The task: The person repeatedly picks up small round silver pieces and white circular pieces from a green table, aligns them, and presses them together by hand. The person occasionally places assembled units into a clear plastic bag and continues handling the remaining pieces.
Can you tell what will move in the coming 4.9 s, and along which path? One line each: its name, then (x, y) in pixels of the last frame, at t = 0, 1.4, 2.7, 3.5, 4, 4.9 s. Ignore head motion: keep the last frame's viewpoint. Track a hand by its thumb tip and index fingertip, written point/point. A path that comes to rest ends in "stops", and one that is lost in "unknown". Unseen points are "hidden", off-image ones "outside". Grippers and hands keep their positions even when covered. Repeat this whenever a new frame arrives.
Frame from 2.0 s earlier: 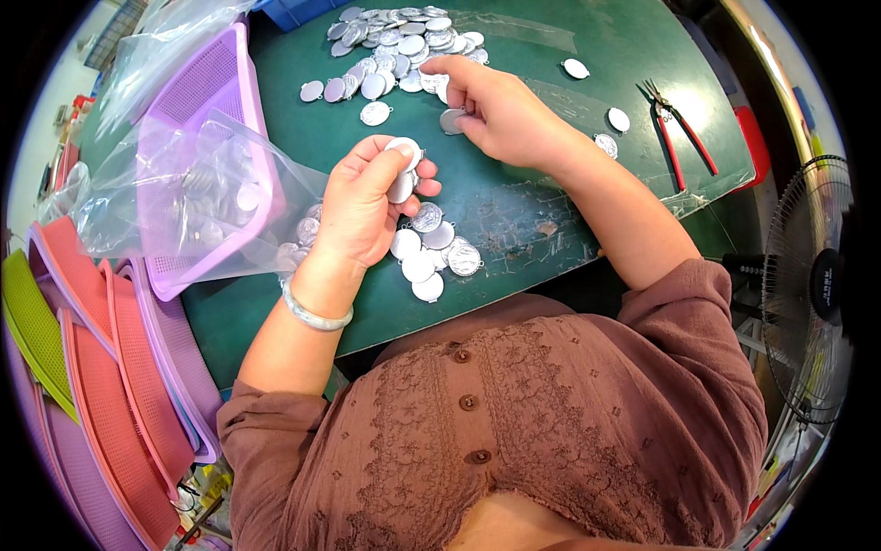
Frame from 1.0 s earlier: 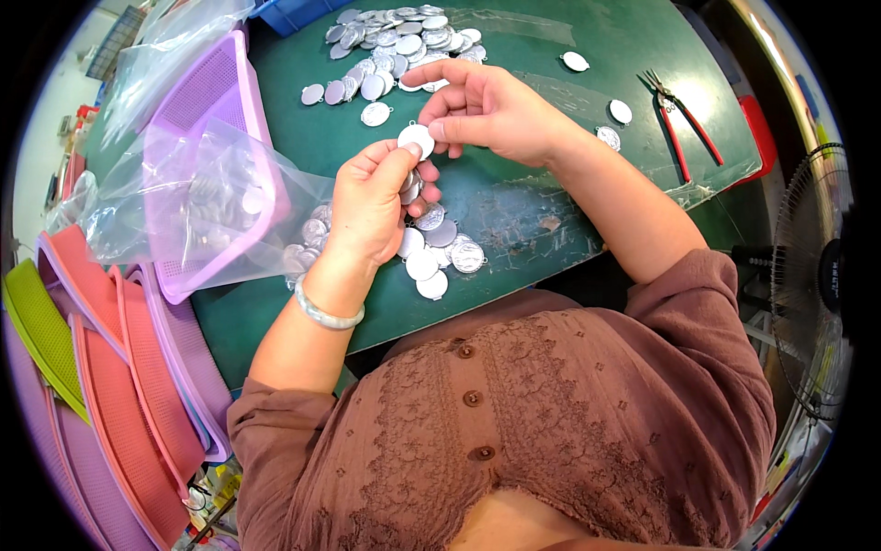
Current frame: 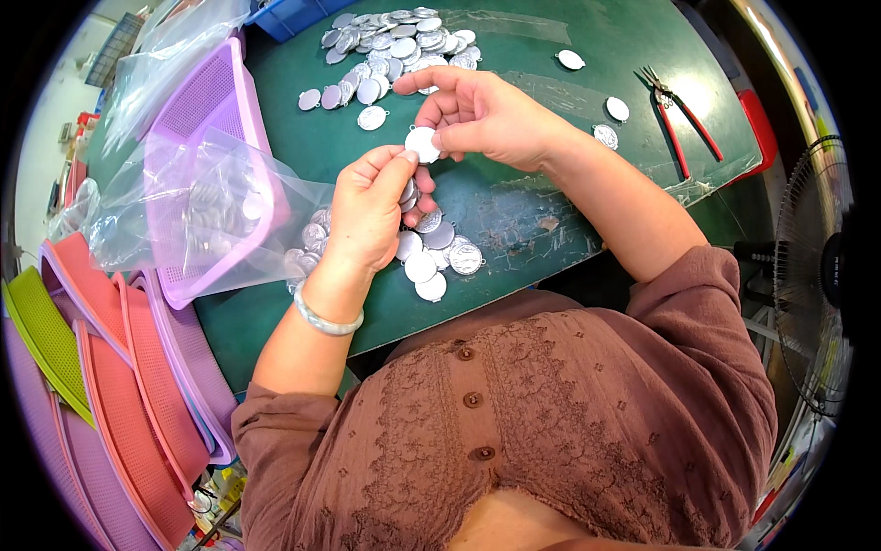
stack of silver medallions: (407, 194) (406, 200) (399, 192) (398, 198) (410, 205) (403, 173)
round silver medallion: (423, 145) (443, 198) stops
round silver medallion: hidden (423, 142) (395, 149) (404, 151) (423, 159) (459, 169)
left hand: (410, 152)/(422, 163) (415, 153)/(421, 157) (406, 150)/(410, 155) (405, 161)/(412, 162) (419, 168)/(428, 176) (412, 163)/(419, 139)
right hand: (434, 144)/(398, 97) (440, 147)/(403, 86) (459, 181)/(413, 145) (456, 179)/(411, 143) (440, 164)/(402, 127) (458, 123)/(433, 100)

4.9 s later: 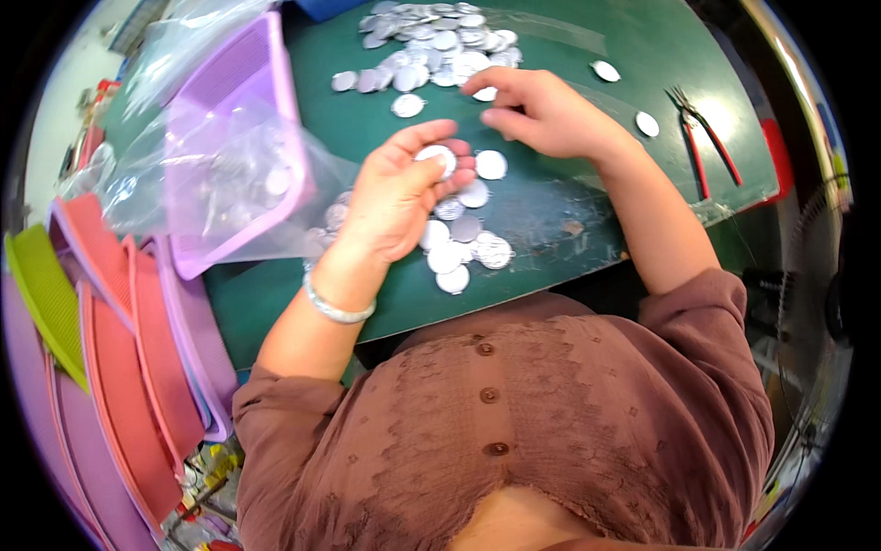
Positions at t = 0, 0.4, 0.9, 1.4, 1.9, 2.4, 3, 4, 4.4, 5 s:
stack of silver medallions: (436, 163) (323, 161) (105, 160) (115, 159) (195, 196) hidden hidden hidden hidden hidden
handful of silver medallions: (461, 247) (461, 247) (461, 247) (461, 247) (461, 247) (461, 247) (443, 253) (427, 328) (422, 351) (289, 389)
left hand: (448, 154)/(455, 131) (337, 151)/(372, 118) (112, 140)/(122, 119) (120, 144)/(129, 135) (193, 179)/(205, 172) (229, 239)/(232, 217) (440, 334)/(455, 325) (441, 304)/(471, 288) (411, 316)/(442, 322) (252, 348)/(285, 326)
right hand: (494, 120)/(472, 94) (498, 109)/(481, 91) (493, 113)/(478, 95) (495, 110)/(479, 94) (501, 72)/(485, 60) (490, 208)/(455, 147) (443, 273)/(419, 244) (446, 359)/(427, 356) (406, 303)/(370, 304) (308, 149)/(281, 138)

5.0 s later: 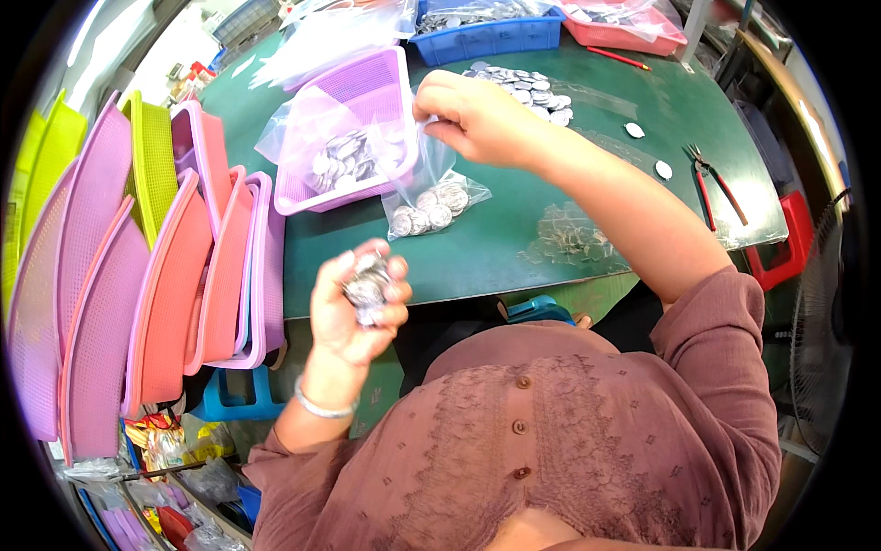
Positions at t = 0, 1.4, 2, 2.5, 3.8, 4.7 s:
handful of silver medallions: (366, 287) (405, 163) (397, 168) (444, 138) (477, 194) hidden
clear plastic bag of medallions: (427, 190) (434, 203) (432, 204) (435, 204) (444, 205) (400, 197)
left hand: (344, 252)/(378, 243) (440, 139)/(435, 146) (432, 171)/(424, 168) (470, 96)/(467, 111) (451, 151)/(447, 146) (287, 144)/(297, 138)
right hand: (434, 129)/(421, 115) (472, 178)/(470, 165) (504, 196)/(498, 193) (490, 181)/(495, 177) (496, 174)/(482, 174) (388, 107)/(371, 104)

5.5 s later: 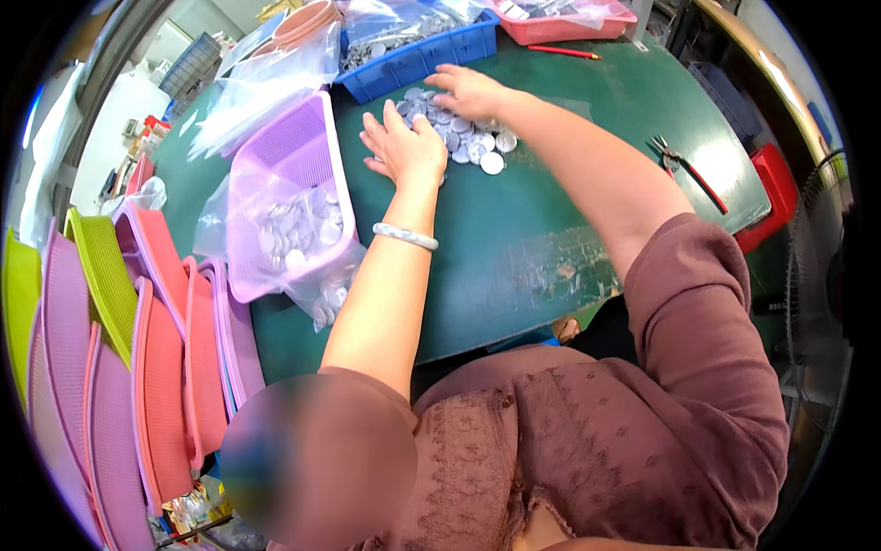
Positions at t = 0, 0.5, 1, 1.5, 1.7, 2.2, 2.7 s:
large pile of silver medallions: (456, 128) (460, 146) (481, 176) (484, 174) (481, 170) (472, 173) (472, 173)
round silver medallion: hidden (477, 95) (477, 95) (472, 122) stops
round silver medallion: (491, 163) (491, 163) (491, 163) (491, 163) (491, 163) (522, 232) (499, 219)
left hand: (419, 121)/(387, 109) (413, 130)/(396, 113) (446, 184)/(423, 159) (456, 193)/(455, 174) (456, 196)/(463, 179) (508, 226)/(506, 215) (496, 215)/(498, 217)
right hand: (435, 102)/(426, 81) (411, 130)/(401, 115) (443, 149)/(430, 122) (482, 134)/(473, 111) (535, 179)/(521, 147) (530, 233)/(518, 189) (514, 200)/(500, 169)

